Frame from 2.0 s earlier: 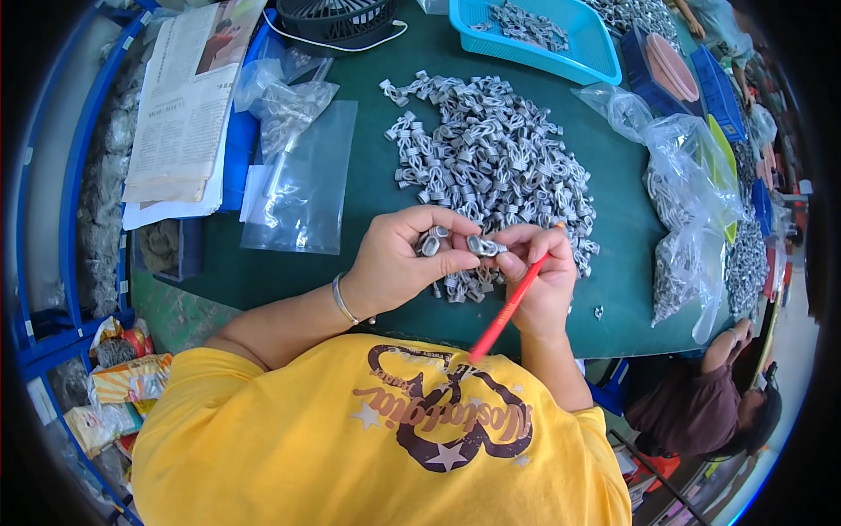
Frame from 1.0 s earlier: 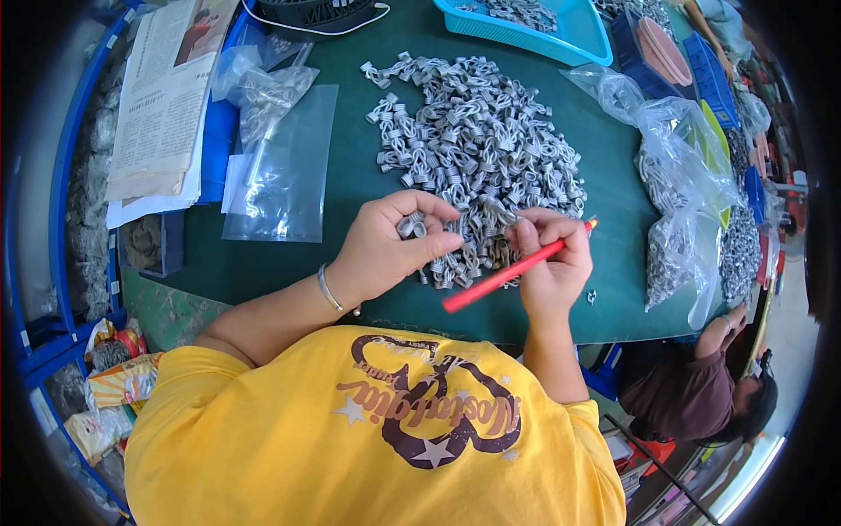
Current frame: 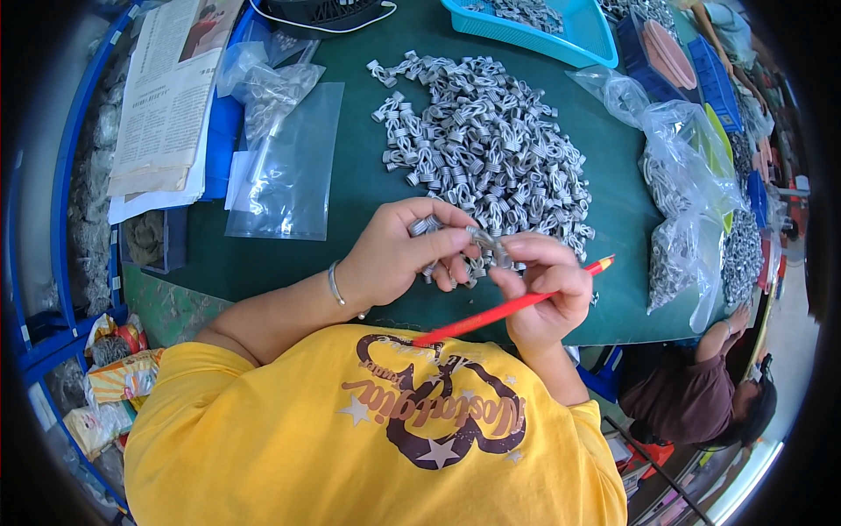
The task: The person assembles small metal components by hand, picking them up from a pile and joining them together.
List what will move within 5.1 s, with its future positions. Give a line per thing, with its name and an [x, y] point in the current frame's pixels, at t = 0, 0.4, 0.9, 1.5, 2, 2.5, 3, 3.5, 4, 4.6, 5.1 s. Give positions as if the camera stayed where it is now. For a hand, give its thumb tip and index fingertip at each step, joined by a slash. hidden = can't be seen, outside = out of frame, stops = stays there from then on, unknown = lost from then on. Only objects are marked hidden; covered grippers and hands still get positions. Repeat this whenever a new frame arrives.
red pencil: [515, 305] [504, 257] [510, 291] [504, 287] [536, 243] [550, 246] [547, 287] [513, 287] [524, 319] [532, 226] [542, 289]
handful of gray metal parts: [426, 234] [404, 234] [423, 230] [417, 238] [417, 240] [413, 225] [424, 236] [427, 240] [435, 248] [416, 225] [428, 231]
gray metal knot connector: hidden hidden hidden hidden hidden hidden [481, 237] [483, 240] [456, 240] hidden hidden
left hand: [460, 233]/[471, 226] [438, 212]/[438, 207] [461, 249]/[462, 227] [460, 257]/[459, 232] [438, 223]/[447, 221] [448, 234]/[448, 213] [465, 250]/[463, 227] [470, 253]/[473, 229] [451, 219]/[462, 215] [453, 242]/[442, 227] [468, 249]/[467, 220]
right hand: [492, 275]/[539, 281] [499, 240]/[524, 243] [495, 250]/[524, 267] [485, 261]/[524, 263] [534, 210]/[556, 222] [548, 219]/[569, 225] [521, 231]/[541, 237] [492, 253]/[530, 251] [500, 263]/[540, 279] [529, 202]/[552, 209] [520, 237]/[556, 247]

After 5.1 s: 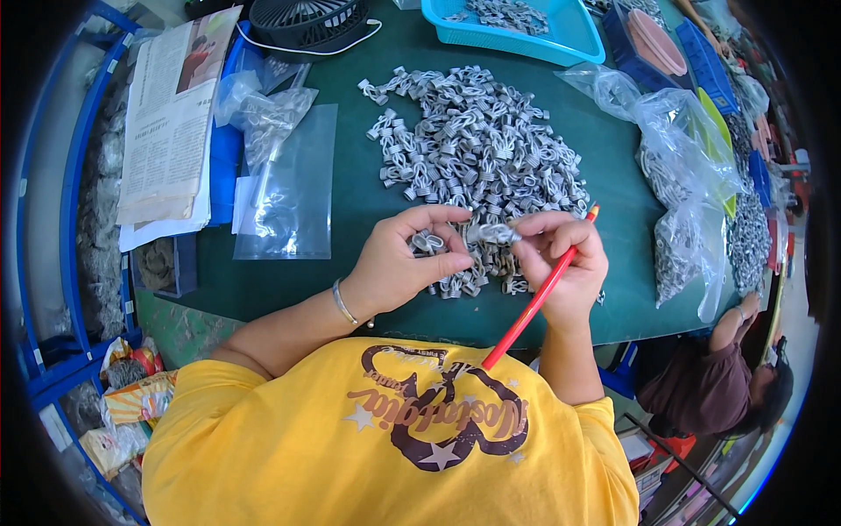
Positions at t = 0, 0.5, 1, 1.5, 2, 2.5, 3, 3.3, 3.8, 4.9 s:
red pencil: [543, 292] [527, 295] [519, 311] [500, 256] [534, 299] [513, 296] [434, 284] [495, 251] [630, 403] [531, 297]
handful of gray metal parts: [427, 243] [426, 255] [424, 253] [405, 252] [431, 252] [419, 249] [412, 242] [490, 193] [611, 379] hidden
gray metal knot connector: [494, 234] [479, 255] [480, 253] hidden hidden hidden hidden hidden hidden hidden
left hand: [467, 258]/[465, 230] [468, 272]/[467, 247] [460, 256]/[468, 236] [431, 228]/[441, 219] [463, 267]/[468, 240] [459, 261]/[463, 241] [390, 172]/[465, 172] [445, 220]/[495, 194] [496, 232]/[526, 215] [474, 280]/[476, 252]
right hand: [518, 243]/[553, 250] [498, 257]/[525, 253] [495, 274]/[541, 280] [496, 242]/[517, 240] [517, 242]/[539, 247] [493, 265]/[534, 268] [403, 255]/[424, 233] [505, 174]/[517, 170] [632, 365]/[636, 367] [525, 273]/[534, 276]

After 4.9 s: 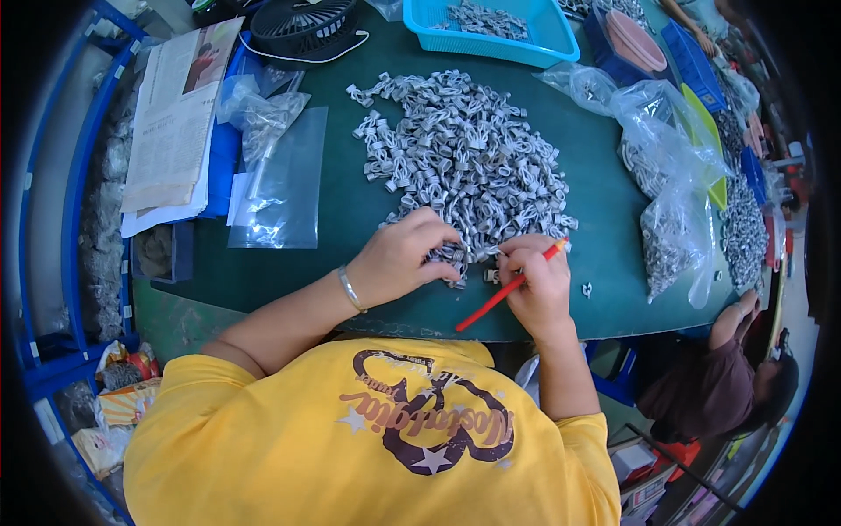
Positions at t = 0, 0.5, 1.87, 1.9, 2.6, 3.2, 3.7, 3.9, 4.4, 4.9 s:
red pencil: [511, 285] [517, 274] [482, 258] [482, 258] [545, 286] [493, 283] [496, 292] [486, 301] [452, 226] [507, 268]
gray metal knot connector: [451, 254] [459, 239] [401, 230] [400, 229] [409, 236] [402, 240] [405, 239] hidden hidden hidden
gray metal knot connector: hidden hidden hidden hidden [474, 229] [457, 234] [458, 239] [457, 253] hidden hidden
left hand: [453, 270]/[454, 241] [437, 247]/[439, 229] [356, 165]/[423, 166] [354, 164]/[425, 163] [445, 256]/[448, 205] [440, 252]/[444, 224] [434, 251]/[435, 227] [433, 259]/[441, 245] [406, 230]/[414, 212] [419, 244]/[421, 214]
right hand: [505, 263]/[512, 263] [503, 223]/[519, 224] [491, 241]/[488, 236] [492, 242]/[488, 237] [500, 243]/[525, 232] [473, 248]/[506, 243] [467, 261]/[518, 258] [458, 266]/[505, 269] [447, 214]/[460, 211] [469, 215]/[488, 218]

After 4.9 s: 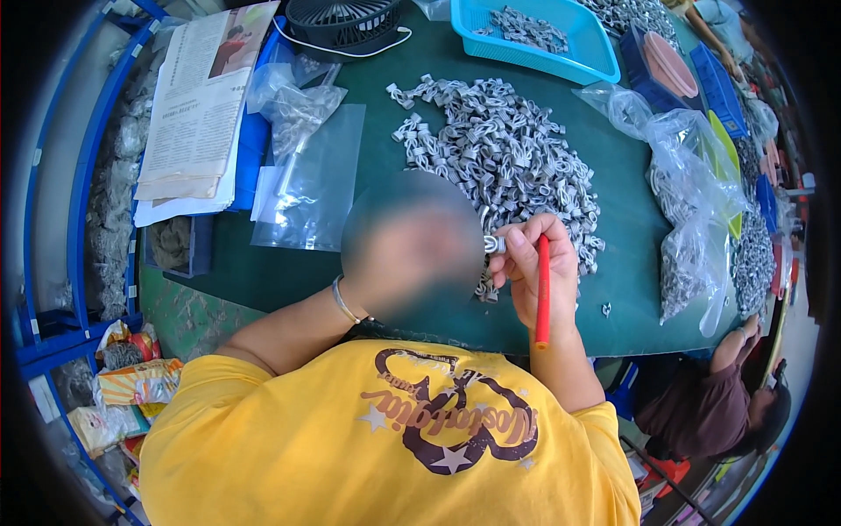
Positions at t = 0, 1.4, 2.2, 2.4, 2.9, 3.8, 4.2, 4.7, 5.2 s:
red pencil: [543, 288] [563, 315] [537, 311] [552, 307] [691, 269] [536, 245] [555, 282] [544, 293] [551, 299]
gray metal knot connector: hidden [431, 251] [432, 254] [425, 257] [405, 240] [417, 236] [418, 238] [423, 246] [438, 251]
gray metal knot connector: [488, 245] [477, 256] [494, 254] [527, 246] hidden hidden hidden hidden hidden
gray metal knot connector: hidden hidden hidden hidden hidden [521, 179] [473, 235] [483, 241] [496, 240]
left hand: [459, 257]/[462, 227] [466, 256]/[466, 249] [463, 262]/[465, 242] [459, 266]/[459, 251] [441, 239]/[441, 232] [449, 240]/[450, 221] [454, 246]/[456, 221] [463, 256]/[465, 231] [474, 257]/[472, 241]
right hand: [510, 233]/[529, 237] [520, 268]/[522, 272] [500, 266]/[531, 260] [547, 261]/[572, 263] [716, 254]/[724, 254] [519, 194]/[541, 189] [502, 241]/[527, 227] [497, 257]/[538, 237] [509, 250]/[555, 241]

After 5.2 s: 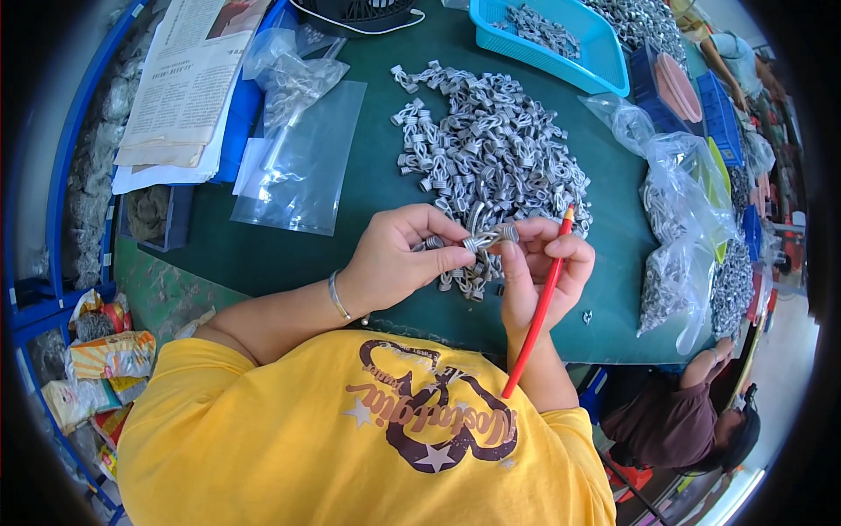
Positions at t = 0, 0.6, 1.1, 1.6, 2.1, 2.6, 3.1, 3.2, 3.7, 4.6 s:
red pencil: [541, 304] [541, 300] [523, 305] [526, 302] [522, 301] [546, 318] [543, 315] [542, 315] [513, 295] [542, 320]
gray metal knot connector: [428, 243] [426, 241] [420, 238] [414, 235] [424, 242] [419, 239] [421, 240] [421, 240] [417, 238] hidden
gray metal knot connector: [490, 238] [484, 237] [479, 244] [472, 234] [470, 237] [457, 239] [460, 241] [460, 241] [461, 238] hidden
left hand: [465, 254]/[465, 236] [460, 249]/[459, 235] [453, 229]/[459, 226] [451, 235]/[438, 232] [460, 245]/[457, 237] [452, 242]/[443, 241] [452, 242]/[443, 243] [451, 241]/[443, 244] [449, 241]/[443, 241] [455, 246]/[461, 249]
right hand: [502, 250]/[552, 246] [500, 248]/[546, 242] [488, 248]/[518, 251] [491, 246]/[522, 240] [487, 246]/[515, 240] [504, 265]/[511, 268] [493, 259]/[502, 261] [493, 259]/[502, 261] [477, 249]/[502, 230] [487, 266]/[499, 264]

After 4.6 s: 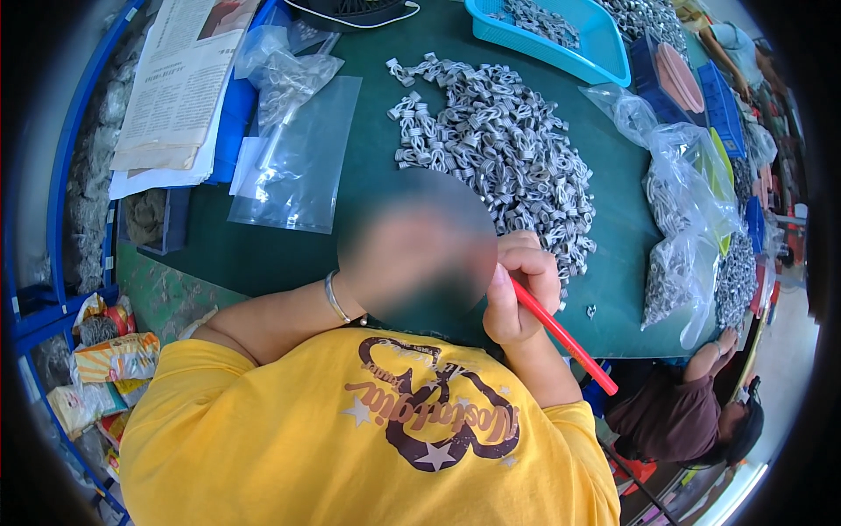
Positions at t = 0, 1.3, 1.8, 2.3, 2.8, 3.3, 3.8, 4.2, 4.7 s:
red pencil: [545, 318] [544, 296] [589, 316] [677, 298] [535, 218] [490, 267] [537, 262] [526, 282] [480, 289]
gray metal knot connector: hidden hidden [401, 196] [408, 203] [406, 196] [428, 201] [409, 202] [406, 204] [392, 208]
gray metal knot connector: hidden hidden hidden hidden [419, 194] [440, 196] [460, 209] [470, 207] [441, 215]
gray metal knot connector: hidden [483, 242] [553, 251] hidden hidden hidden hidden hidden hidden
left hand: [456, 243]/[462, 245] [441, 228]/[461, 218] [399, 167]/[429, 155] [395, 161]/[439, 158] [384, 147]/[437, 138] [396, 150]/[447, 145] [450, 220]/[450, 187] [443, 218]/[443, 192] [408, 166]/[453, 151]
right hand: [489, 263]/[502, 261] [495, 256]/[525, 243] [573, 257]/[596, 260] [704, 272]/[714, 274] [532, 172]/[544, 167] [451, 216]/[479, 210] [485, 212]/[509, 203] [481, 230]/[530, 220] [448, 237]/[478, 237]

